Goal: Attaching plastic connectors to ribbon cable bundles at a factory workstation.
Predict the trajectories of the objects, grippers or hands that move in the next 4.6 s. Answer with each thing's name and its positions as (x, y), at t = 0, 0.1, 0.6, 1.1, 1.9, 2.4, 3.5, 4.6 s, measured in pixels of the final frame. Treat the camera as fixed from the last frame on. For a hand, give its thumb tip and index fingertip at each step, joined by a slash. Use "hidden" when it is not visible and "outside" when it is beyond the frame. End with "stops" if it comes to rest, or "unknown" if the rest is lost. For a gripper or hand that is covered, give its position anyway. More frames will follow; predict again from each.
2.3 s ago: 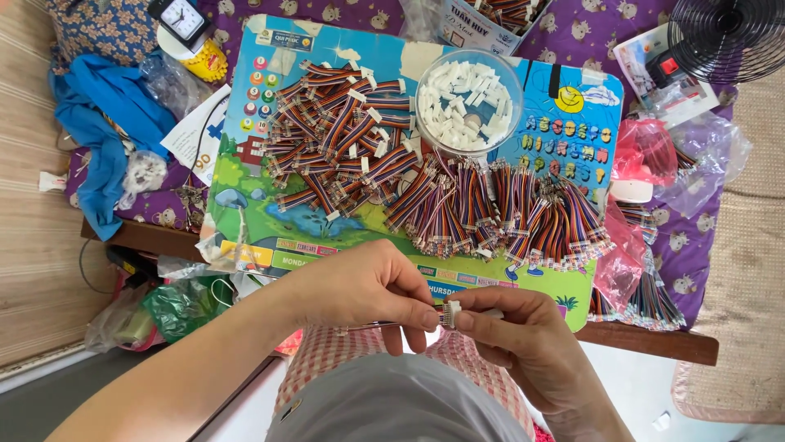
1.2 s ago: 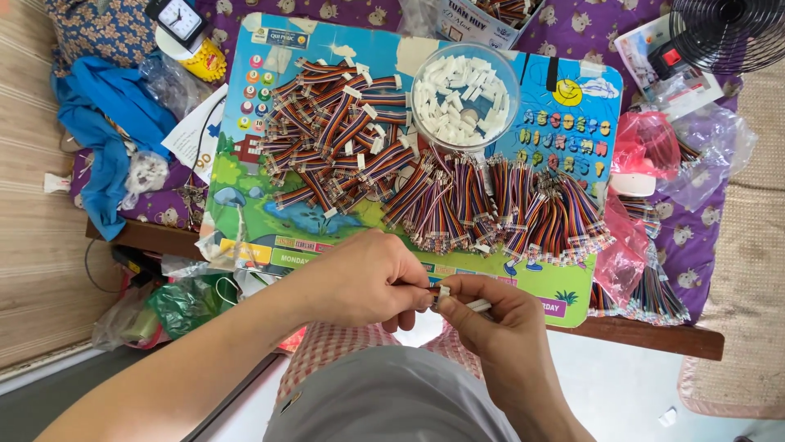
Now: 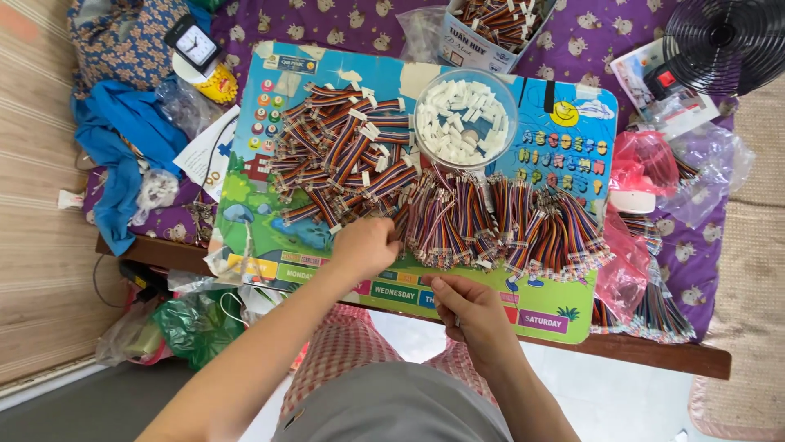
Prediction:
multicolored ribbon cable: hidden (402, 244) (437, 249) (427, 298) (432, 284) (440, 313) (437, 329) (434, 318)
white plastic connector: hidden hidden hidden hidden (475, 284) (458, 302) (458, 324) (454, 318)
left hand: (400, 247)/(391, 249) (408, 250)/(399, 256) (445, 283)/(457, 276) (448, 271)/(463, 279) (439, 284)/(444, 295) (447, 324)/(448, 343) (443, 336)/(434, 350) (442, 327)/(432, 340)
right hand: (435, 282)/(421, 282) (436, 284)/(425, 275) (438, 287)/(446, 314) (479, 286)/(459, 268) (476, 290)/(462, 262) (464, 300)/(457, 295) (464, 333)/(451, 312) (460, 327)/(452, 307)

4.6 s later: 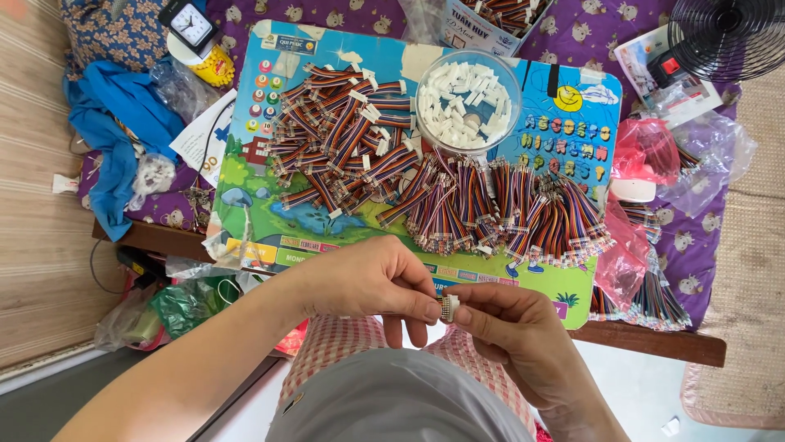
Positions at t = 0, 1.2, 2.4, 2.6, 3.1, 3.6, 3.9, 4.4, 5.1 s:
multicolored ribbon cable: (402, 206) (402, 206) (414, 220) (444, 223) (431, 257) (442, 266) (456, 267) (462, 264) (450, 235)
white plastic connector: hidden hidden hidden hidden hidden (473, 249) (468, 262) (479, 266) (459, 252)
left hand: (439, 316)/(429, 328) (431, 302)/(405, 322) (421, 220)/(414, 227) (448, 242)/(442, 243) (439, 231)/(460, 238) (471, 262)/(470, 275) (463, 274)/(463, 297) (462, 276)/(457, 297) (448, 252)/(454, 270)
right hand: (458, 316)/(450, 297) (438, 309)/(436, 294) (444, 276)/(430, 264) (434, 271)/(421, 268) (443, 302)/(429, 290) (495, 243)/(470, 245) (490, 261)/(474, 242) (489, 274)/(478, 238) (467, 263)/(452, 251)

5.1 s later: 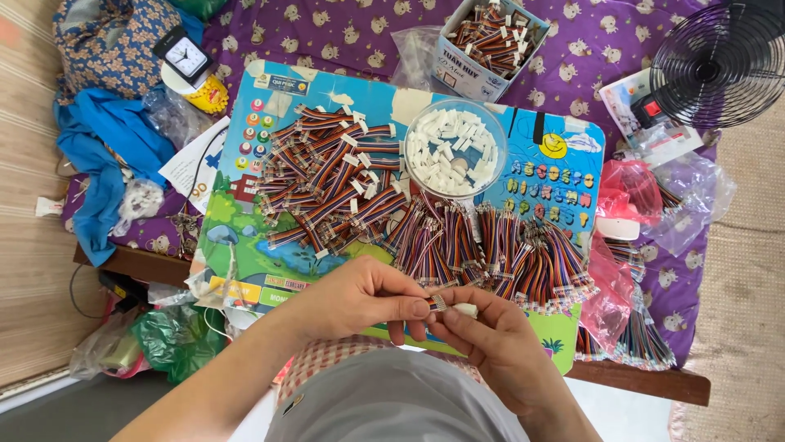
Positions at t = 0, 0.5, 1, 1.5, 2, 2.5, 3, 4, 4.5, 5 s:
multicolored ribbon cable: (427, 303) (431, 330) (431, 346) (425, 346) (436, 330) (439, 310) (432, 302) hidden hidden hidden
multicolored ribbon cable: hidden hidden hidden hidden hidden hidden hidden (422, 260) (434, 271) (439, 279)
white plastic connector: (440, 302) (448, 324) (447, 335) (446, 335) (449, 328) (447, 313) (442, 306) hidden hidden hidden
left hand: (428, 310)/(434, 327) (434, 334)/(436, 347) (435, 345)/(426, 360) (429, 348)/(415, 359) (436, 337)/(422, 346) (440, 323)/(424, 337) (429, 307)/(402, 330) (413, 274)/(401, 290) (443, 290)/(447, 291) (448, 261)/(465, 268)
right hand: (448, 314)/(434, 300) (446, 338)/(440, 317) (456, 342)/(446, 325) (455, 341)/(443, 323) (457, 336)/(449, 316) (443, 321)/(443, 308) (438, 314)/(439, 302) (429, 299)/(416, 295) (452, 304)/(436, 311) (446, 323)/(469, 365)

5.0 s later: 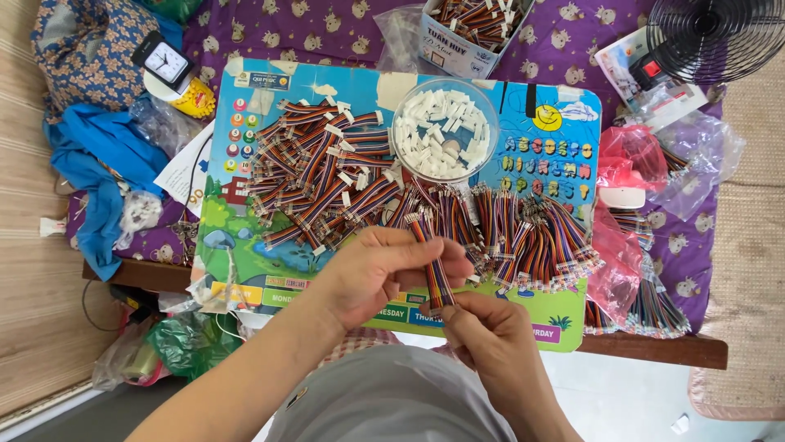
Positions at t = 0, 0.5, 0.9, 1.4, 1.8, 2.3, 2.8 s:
multicolored ribbon cable: (432, 264) (437, 318) (414, 340) (436, 280) (430, 275) (434, 302) (431, 323)
white plastic connector: hidden hidden hidden hidden (465, 290) (454, 305) (454, 313)
left hand: (438, 246)/(458, 251) (469, 300)/(430, 322) (451, 318)/(460, 332) (450, 287)/(458, 298) (437, 283)/(438, 304) (439, 315)/(441, 332) (436, 331)/(428, 347)
right hand: (443, 308)/(469, 349) (465, 274)/(450, 269) (444, 288)/(436, 272) (486, 258)/(474, 306) (467, 300)/(465, 256) (462, 317)/(450, 293) (463, 319)/(452, 306)

